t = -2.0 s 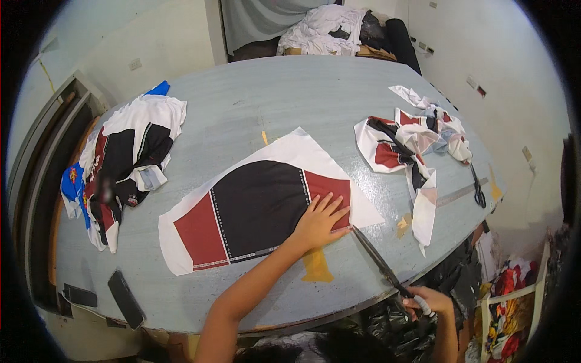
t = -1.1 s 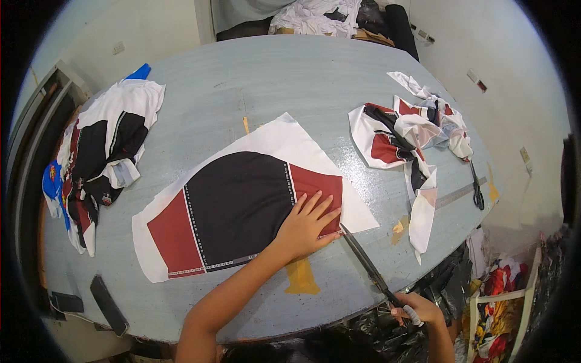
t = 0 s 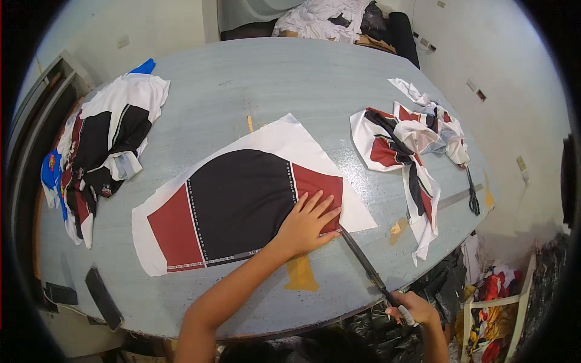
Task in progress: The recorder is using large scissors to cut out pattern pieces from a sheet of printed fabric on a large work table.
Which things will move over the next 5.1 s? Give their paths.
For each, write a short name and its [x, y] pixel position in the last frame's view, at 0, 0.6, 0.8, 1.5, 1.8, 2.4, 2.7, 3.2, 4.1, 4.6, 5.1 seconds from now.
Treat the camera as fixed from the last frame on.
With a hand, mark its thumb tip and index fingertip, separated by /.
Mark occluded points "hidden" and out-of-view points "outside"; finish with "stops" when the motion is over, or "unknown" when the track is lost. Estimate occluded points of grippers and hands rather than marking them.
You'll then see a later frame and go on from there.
large black scissors with wrapped handle: [377, 280] [377, 281] [377, 281] [377, 279] [374, 283] [365, 292] [364, 292] [368, 284] [374, 280] [374, 279] [367, 276]
black and red printed fabric panel with white border: hidden [243, 201] [244, 201] [246, 201] [247, 201] [249, 206] [252, 213] [228, 222] stops
right hand: [384, 310]/[392, 311] [383, 310]/[391, 312] [383, 310]/[392, 311] [381, 309]/[391, 310] [378, 310]/[382, 315] [362, 313]/[367, 319] [362, 315]/[367, 321] [370, 311]/[375, 315] [377, 303]/[382, 307] [378, 301]/[386, 307] [370, 300]/[382, 305]

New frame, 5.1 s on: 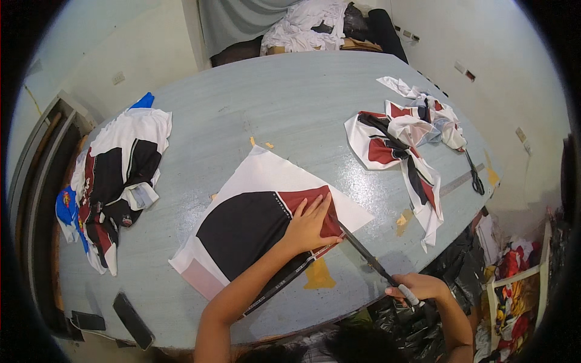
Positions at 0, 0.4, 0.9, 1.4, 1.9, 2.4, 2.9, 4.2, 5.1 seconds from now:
large black scissors with wrapped handle: [380, 269] [389, 261] [395, 278] [383, 269] [382, 268] [375, 272] [370, 280] [365, 288] [370, 290]
black and red printed fabric panel with white border: [248, 236] [247, 237] [245, 238] [247, 237] [251, 234] [251, 238] [253, 239] [253, 253] [254, 254]
right hand: [385, 290]/[399, 295] [397, 282]/[406, 290] [404, 305]/[412, 308] [391, 293]/[402, 297] [389, 288]/[398, 298] [378, 295]/[389, 302] [368, 305]/[377, 311] [360, 314]/[371, 319] [364, 313]/[377, 318]

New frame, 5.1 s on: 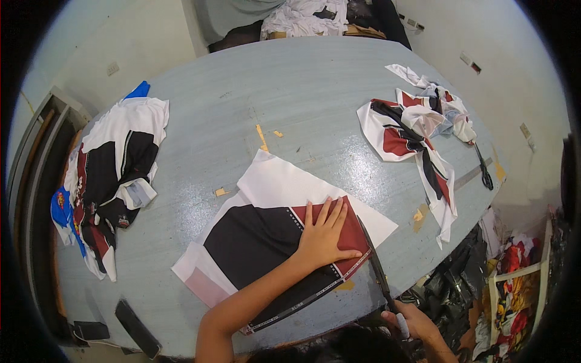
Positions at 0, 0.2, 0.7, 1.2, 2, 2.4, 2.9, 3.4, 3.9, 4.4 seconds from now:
large black scissors with wrapped handle: [385, 288] [384, 287] [384, 287] [383, 283] [383, 278] [383, 275] [382, 268] [383, 269] [381, 266] [379, 260]
right hand: [381, 313]/[391, 316] [380, 312]/[390, 314] [379, 313]/[388, 314] [379, 309]/[394, 315] [379, 304]/[394, 312] [378, 300]/[392, 310] [379, 294]/[393, 305] [380, 293]/[393, 305] [377, 291]/[393, 302] [374, 286]/[391, 297]

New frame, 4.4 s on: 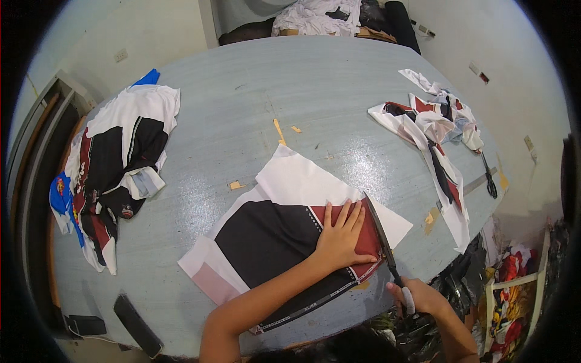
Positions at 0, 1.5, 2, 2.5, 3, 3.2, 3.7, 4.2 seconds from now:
large black scissors with wrapped handle: [391, 260] [428, 255] [431, 254] [429, 253] [435, 246] [416, 249] [385, 257] [392, 256]
black and red printed fabric panel with white border: hidden [279, 252] [271, 253] [249, 242] [245, 244] [243, 242] [246, 235] [248, 237]
right hand: [387, 286]/[401, 298] [417, 273]/[422, 280] [419, 275]/[426, 283] [420, 276]/[422, 284] [434, 268]/[423, 280] [425, 275]/[416, 283] [395, 290]/[390, 296] [398, 289]/[392, 293]

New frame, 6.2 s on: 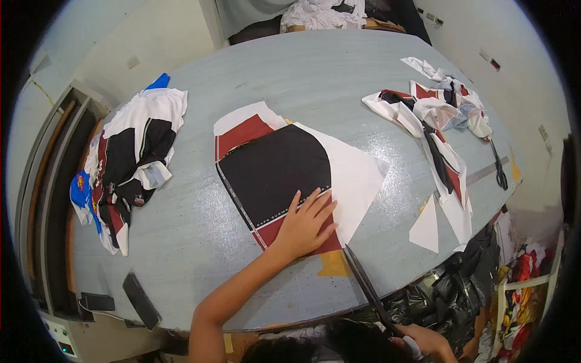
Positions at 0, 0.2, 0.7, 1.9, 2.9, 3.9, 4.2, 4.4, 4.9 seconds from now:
large black scissors with wrapped handle: [376, 304] [372, 303] [367, 301] [365, 297] [369, 301] [366, 296] [359, 289] [359, 284] [358, 282]
left hand: [335, 231]/[335, 204] [334, 246]/[334, 212] unknown
right hand: [392, 342]/[390, 335] [376, 335]/[379, 331] [363, 334]/[372, 326] [370, 334]/[370, 327] [379, 340]/[379, 326] [358, 330]/[372, 328] [349, 320]/[365, 322] [347, 317]/[370, 322] [345, 315]/[366, 319]

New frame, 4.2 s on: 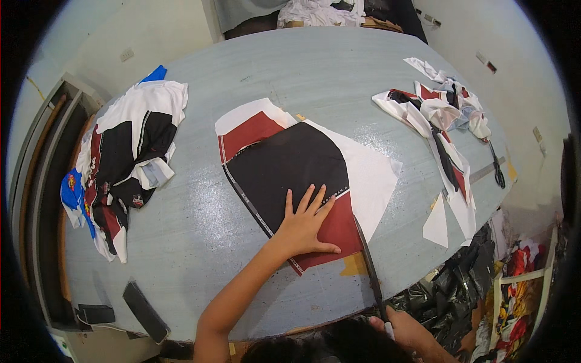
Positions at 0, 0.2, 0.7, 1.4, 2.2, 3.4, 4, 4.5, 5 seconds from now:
large black scissors with wrapped handle: [376, 286] [375, 280] [374, 278] [374, 272] [373, 273] [375, 274] [377, 279] stops
black and red printed fabric panel with white border: [290, 174] [290, 176] [290, 179] [289, 184] [285, 187] hidden hidden hidden [279, 198]

